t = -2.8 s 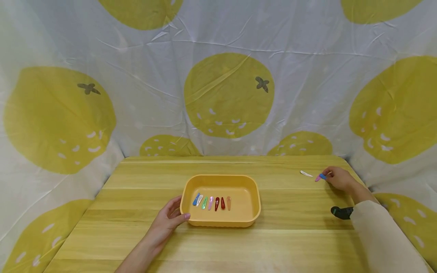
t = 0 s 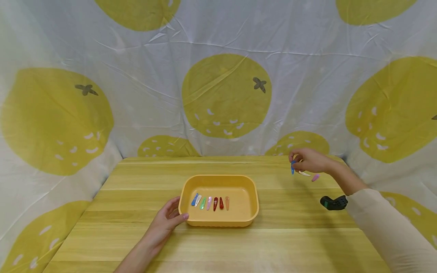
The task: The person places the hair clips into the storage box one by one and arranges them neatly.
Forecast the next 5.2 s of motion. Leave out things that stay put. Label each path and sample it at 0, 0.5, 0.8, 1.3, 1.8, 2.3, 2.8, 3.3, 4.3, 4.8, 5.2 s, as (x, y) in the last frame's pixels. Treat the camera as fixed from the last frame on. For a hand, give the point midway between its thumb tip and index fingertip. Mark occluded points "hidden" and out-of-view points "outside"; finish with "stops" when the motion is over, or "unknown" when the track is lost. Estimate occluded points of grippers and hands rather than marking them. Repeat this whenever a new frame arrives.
blue hair clip: (293, 168) (281, 170) (274, 172) (261, 174) (246, 176) (231, 185) (228, 194) (231, 203) stops
right hand: (287, 166) (276, 168) (269, 171) (256, 173) (241, 173) (227, 183) (225, 192) (226, 200) stops

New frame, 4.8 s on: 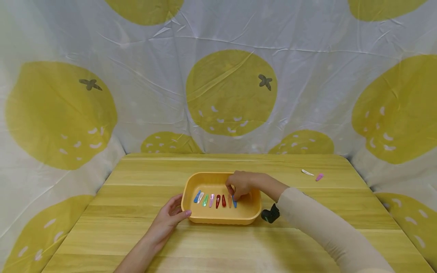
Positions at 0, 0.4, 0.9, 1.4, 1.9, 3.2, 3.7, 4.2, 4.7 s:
right hand: (230, 199) (231, 196) (234, 189) (243, 181) (254, 175) (302, 166) (312, 167) (316, 175) (317, 179)

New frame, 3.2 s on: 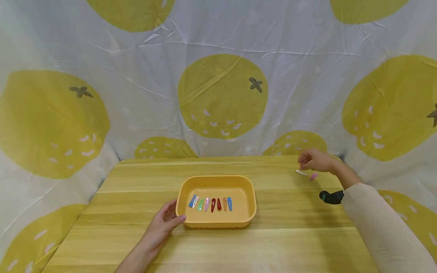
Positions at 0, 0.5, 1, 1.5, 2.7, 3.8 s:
pink hair clip: (313, 177) (313, 177) (313, 177) (312, 177) (319, 172) (294, 166)
right hand: (294, 166) (305, 167) (309, 175) (310, 178) (314, 172) (289, 166)

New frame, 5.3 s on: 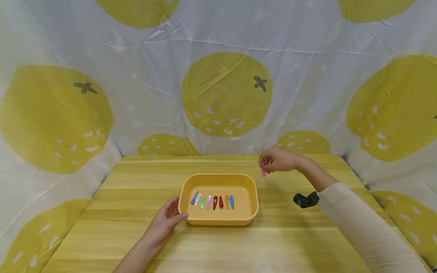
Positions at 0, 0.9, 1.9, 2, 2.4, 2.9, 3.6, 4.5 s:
pink hair clip: (263, 169) (238, 184) (237, 200) stops
right hand: (258, 170) (233, 183) (231, 197) (232, 199) (233, 200) (231, 199) (230, 195) (244, 180)

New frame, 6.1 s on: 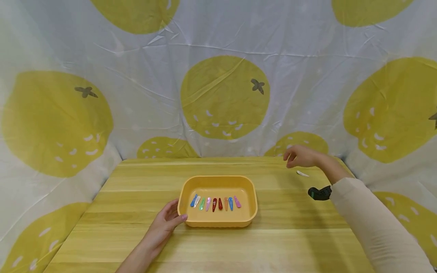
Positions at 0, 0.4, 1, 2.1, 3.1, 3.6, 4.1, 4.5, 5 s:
white hair clip: (302, 174) (302, 174) (301, 173) (300, 174) (301, 169) (300, 168) (292, 173) (285, 178) (275, 178)
right hand: (282, 165) (288, 165) (296, 171) (295, 175) (296, 172) (291, 170) (284, 172) (279, 175) (270, 176)

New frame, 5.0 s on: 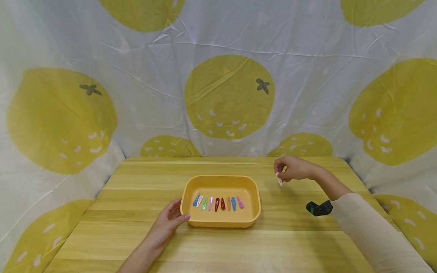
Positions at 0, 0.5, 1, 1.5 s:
white hair clip: (279, 179) (267, 178) (254, 179) hidden
right hand: (273, 177) (260, 176) (247, 175) unknown

